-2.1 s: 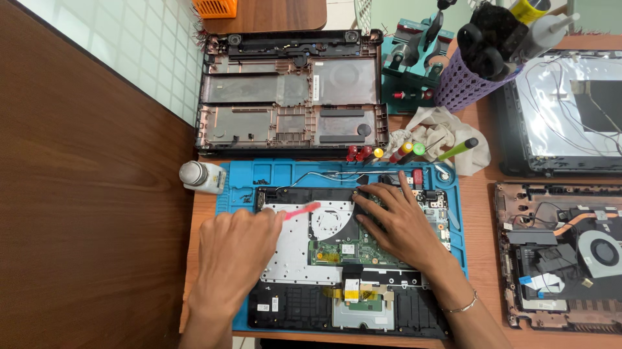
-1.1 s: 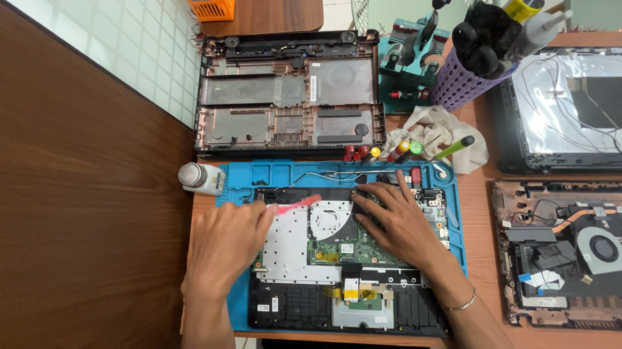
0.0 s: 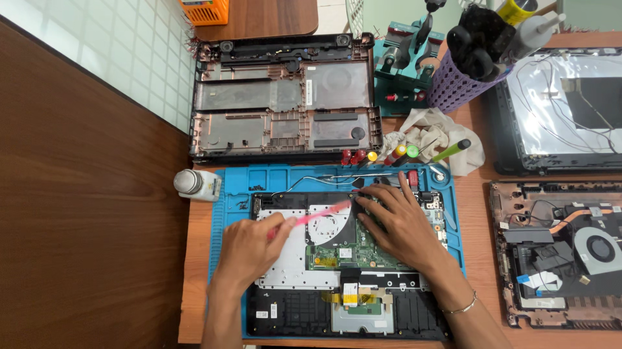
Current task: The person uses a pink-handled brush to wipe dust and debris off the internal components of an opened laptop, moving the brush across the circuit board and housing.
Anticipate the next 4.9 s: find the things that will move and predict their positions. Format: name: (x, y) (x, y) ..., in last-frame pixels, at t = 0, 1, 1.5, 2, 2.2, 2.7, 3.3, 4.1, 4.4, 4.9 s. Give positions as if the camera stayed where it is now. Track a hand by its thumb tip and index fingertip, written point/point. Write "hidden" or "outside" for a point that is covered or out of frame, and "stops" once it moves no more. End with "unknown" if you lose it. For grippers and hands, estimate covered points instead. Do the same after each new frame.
pink toothbrush: (307, 218) (299, 217) (299, 207) (310, 212) (296, 210) (284, 206) (282, 207) (311, 211) (321, 210) (318, 204)
left hand: (289, 223)/(282, 237) (283, 221)/(270, 237) (287, 215)/(274, 230) (297, 220)/(287, 232) (284, 217)/(272, 229) (269, 216)/(256, 231) (268, 216)/(257, 233) (297, 217)/(283, 228) (310, 213)/(294, 225) (304, 212)/(288, 227)
right hand: (362, 218)/(358, 198) (365, 217)/(361, 200) (364, 218)/(361, 201) (364, 217)/(361, 199) (364, 217)/(361, 200) (364, 216)/(361, 198) (367, 213)/(364, 194) (379, 205)/(374, 191) stops

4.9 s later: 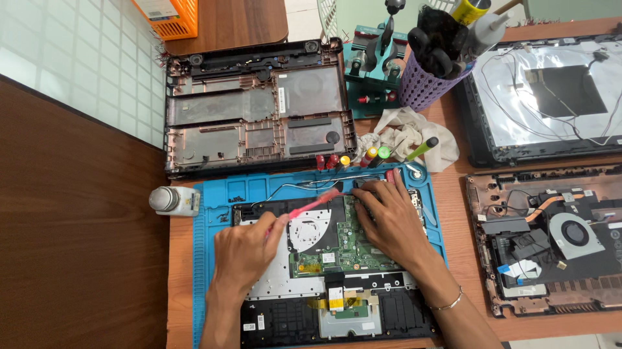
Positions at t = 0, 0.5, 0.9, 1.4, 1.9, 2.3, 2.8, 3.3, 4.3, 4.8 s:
pink toothbrush: (298, 210) (303, 224) (295, 223) (289, 237) (295, 239) (296, 234) (297, 223) (303, 216) (274, 226) (261, 224)
left hand: (284, 220)/(270, 236) (290, 231)/(275, 244) (280, 233)/(268, 245) (271, 245)/(262, 258) (277, 249)/(267, 264) (279, 242)/(267, 259) (282, 232)/(270, 245) (289, 225)/(277, 237) (259, 238)/(251, 253) (244, 236)/(234, 260)
right hand: (358, 207)/(354, 192) (358, 207)/(355, 192) (357, 207)/(354, 192) (354, 210)/(351, 193) (353, 210)/(350, 194) (354, 210)/(350, 193) (358, 209)/(351, 194) (359, 207)/(352, 193) (341, 222)/(334, 200) (338, 223)/(332, 202)

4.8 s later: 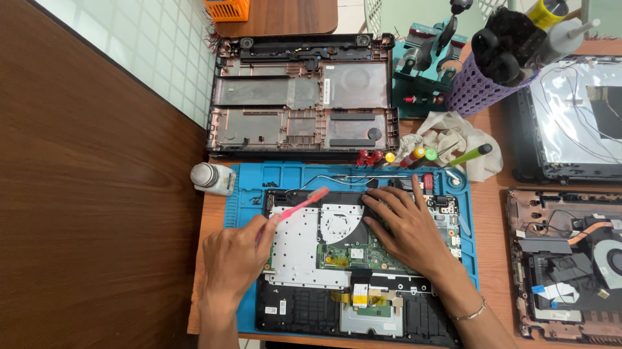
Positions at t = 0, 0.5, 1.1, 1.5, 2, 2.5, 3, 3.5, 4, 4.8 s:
pink toothbrush: (292, 210) (285, 209) (276, 205) (279, 211) (279, 222) (277, 213) (281, 216) (284, 213) (289, 211) (290, 199)
left hand: (275, 220)/(262, 242) (269, 214)/(259, 229) (258, 212)/(254, 223) (262, 217)/(253, 233) (261, 225)/(252, 243) (260, 218)/(251, 232) (263, 218)/(254, 236) (269, 215)/(256, 237) (276, 217)/(259, 240) (285, 201)/(261, 227)

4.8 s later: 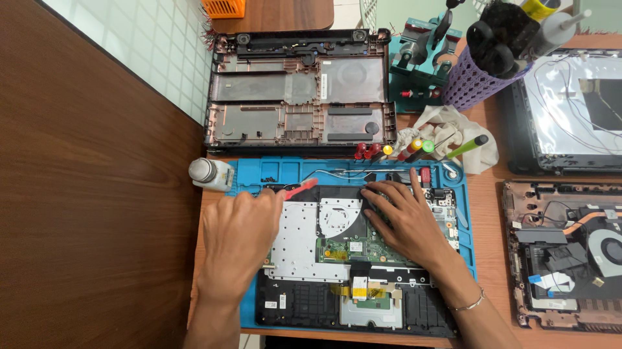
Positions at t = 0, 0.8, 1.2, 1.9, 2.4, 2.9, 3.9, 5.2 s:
pink toothbrush: (290, 194) (294, 206) (274, 205) (273, 210) (271, 217) (280, 220) (277, 215) (283, 226)
left hand: (285, 196)/(261, 222) (283, 209)/(269, 224) (257, 216)/(249, 225) (255, 224)/(248, 237) (255, 229)/(249, 241) (265, 233)/(258, 243) (262, 224)/(254, 238) (262, 241)/(258, 251)

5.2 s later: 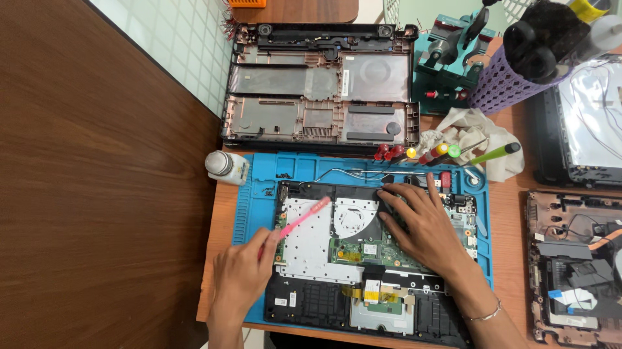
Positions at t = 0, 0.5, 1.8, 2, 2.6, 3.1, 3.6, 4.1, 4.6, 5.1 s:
pink toothbrush: (296, 223) (292, 230) (276, 218) (280, 217) (281, 212) (268, 211) (274, 213) (278, 219) (276, 215) (270, 214)
left hand: (275, 236)/(270, 246) (273, 243)/(269, 248) (258, 237)/(255, 254) (264, 234)/(259, 251) (266, 229)/(261, 244) (253, 229)/(252, 243) (258, 234)/(258, 247) (262, 238)/(260, 250) (260, 235)/(261, 244) (254, 233)/(255, 248)
right hand: (383, 217)/(381, 194) (382, 216)/(380, 193) (362, 222)/(357, 195) (355, 220)/(350, 193) stops

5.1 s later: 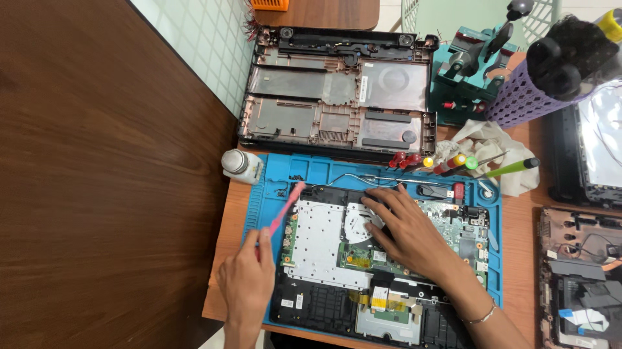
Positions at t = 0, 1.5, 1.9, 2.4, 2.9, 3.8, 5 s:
pink toothbrush: (282, 213) (286, 205) (285, 207) (278, 225) (279, 227) (287, 222) (268, 223)
left hand: (265, 231)/(264, 246) (270, 219)/(270, 235) (270, 220)/(270, 240) (260, 242)/(260, 261) (260, 245)/(260, 265) (272, 243)/(267, 255) (250, 243)/(250, 253)

